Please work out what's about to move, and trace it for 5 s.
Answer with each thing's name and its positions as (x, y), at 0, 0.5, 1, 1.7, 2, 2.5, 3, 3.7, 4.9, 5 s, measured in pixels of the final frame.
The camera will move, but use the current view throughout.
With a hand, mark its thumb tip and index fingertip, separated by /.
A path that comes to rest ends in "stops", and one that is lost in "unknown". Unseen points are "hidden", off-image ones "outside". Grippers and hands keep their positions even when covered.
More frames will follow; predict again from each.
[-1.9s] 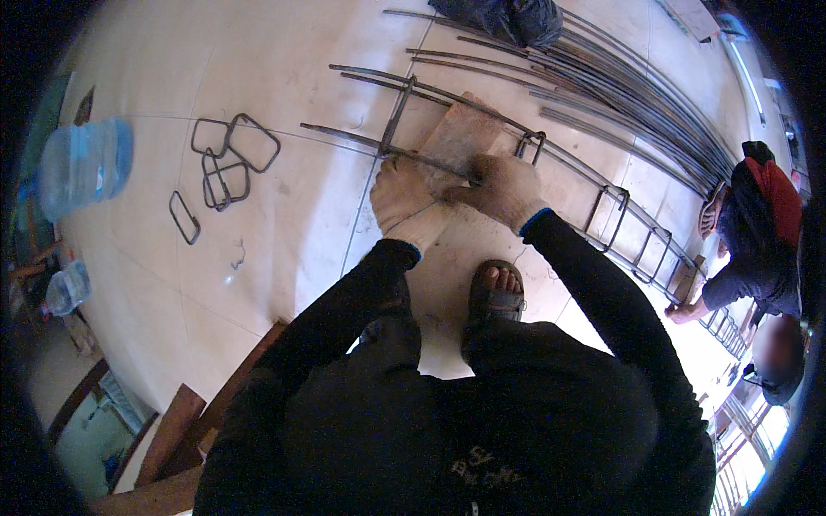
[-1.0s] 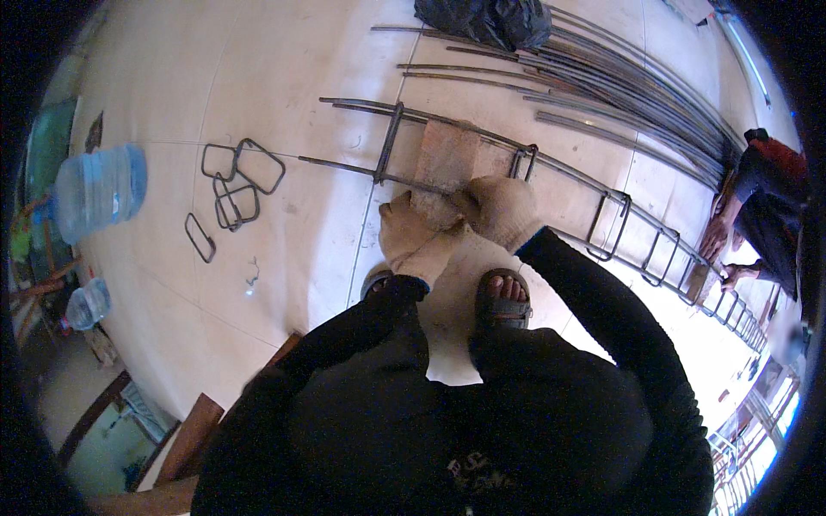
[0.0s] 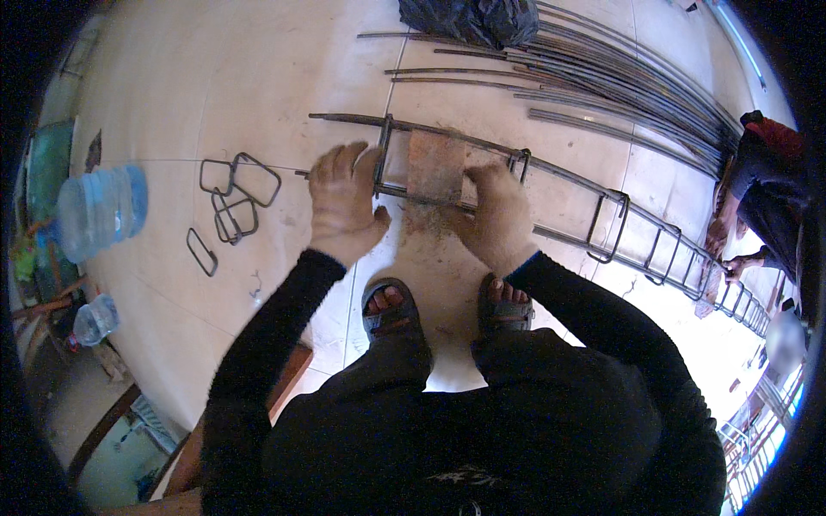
left hand: (375, 202)/(375, 152) (384, 140)/(378, 141) (388, 132)/(374, 132) (394, 141)/(388, 133) (397, 149)/(397, 144) (395, 139)/(385, 142) (389, 151)/(374, 152) (392, 150)/(382, 150) (377, 195)/(398, 208) (387, 198)/(400, 215)
right hand: (453, 203)/(471, 179) (408, 166)/(455, 173) (418, 188)/(443, 178) (471, 218)/(462, 196) (470, 221)/(463, 210) (459, 243)/(452, 217) (405, 152)/(411, 127) (398, 140)/(427, 137) (405, 150)/(427, 142) (409, 149)/(436, 147)

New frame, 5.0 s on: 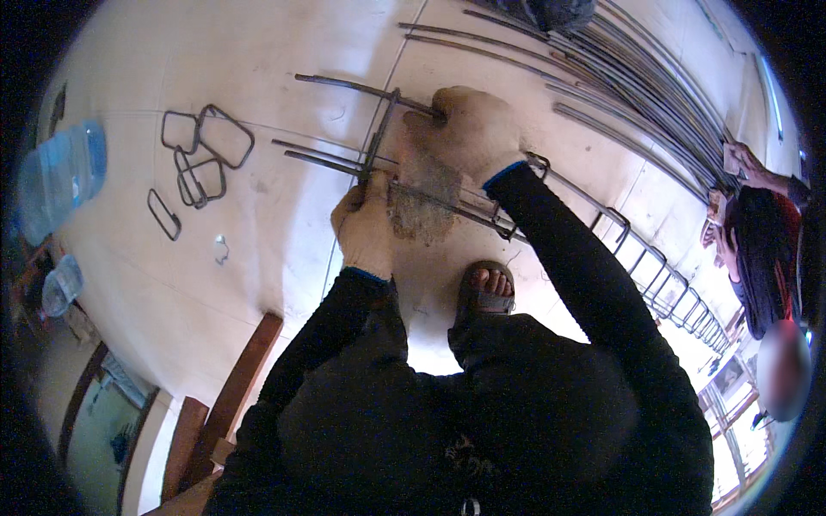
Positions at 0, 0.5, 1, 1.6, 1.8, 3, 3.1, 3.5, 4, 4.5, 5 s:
long rebar cage: (607, 237) (602, 231) (605, 232) (606, 229) (605, 230) (605, 246) (606, 245) (610, 241) (615, 252) (614, 245) (595, 236)
red brick with mortar: (425, 183) (426, 169) (432, 162) (421, 185) (423, 173) (201, 149) (203, 118) (237, 48) (231, 35) stops
left hand: (377, 166)/(389, 183) (423, 191)/(389, 174) (452, 206)/(400, 175) (414, 226)/(375, 172) (427, 223)/(381, 175) (212, 183)/(193, 171) (217, 153)/(197, 143) (270, 80)/(241, 49) (367, 180)/(364, 168) (354, 176)/(329, 164) (342, 177)/(324, 163)
right hand: (412, 114)/(441, 114) (443, 123)/(454, 109) (461, 209)/(469, 199) (464, 214)/(475, 204) (465, 208)/(470, 202) (477, 217)/(474, 198) (476, 218)/(473, 199) (519, 224)/(554, 199) (538, 245)/(548, 249) (534, 244)/(545, 248) (511, 239)/(527, 243)

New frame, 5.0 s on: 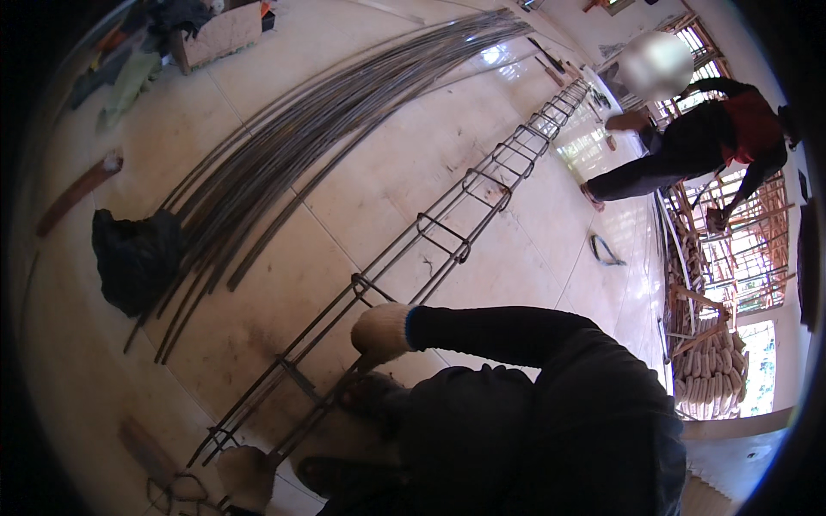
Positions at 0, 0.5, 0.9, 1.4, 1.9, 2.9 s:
long rebar cage: (374, 297) (362, 275) (358, 269) (355, 280) (353, 282) (354, 287)
left hand: (274, 461)/(259, 466) (226, 416)/(217, 425) (213, 411)/(205, 417) (236, 428)/(226, 435) (236, 417)/(222, 425) (265, 455)/(251, 469)
right hand: (360, 371)/(377, 350) (328, 287)/(329, 265) (333, 243)/(357, 252) (358, 245)/(375, 259) (360, 251)/(374, 258) (367, 323)/(377, 315)

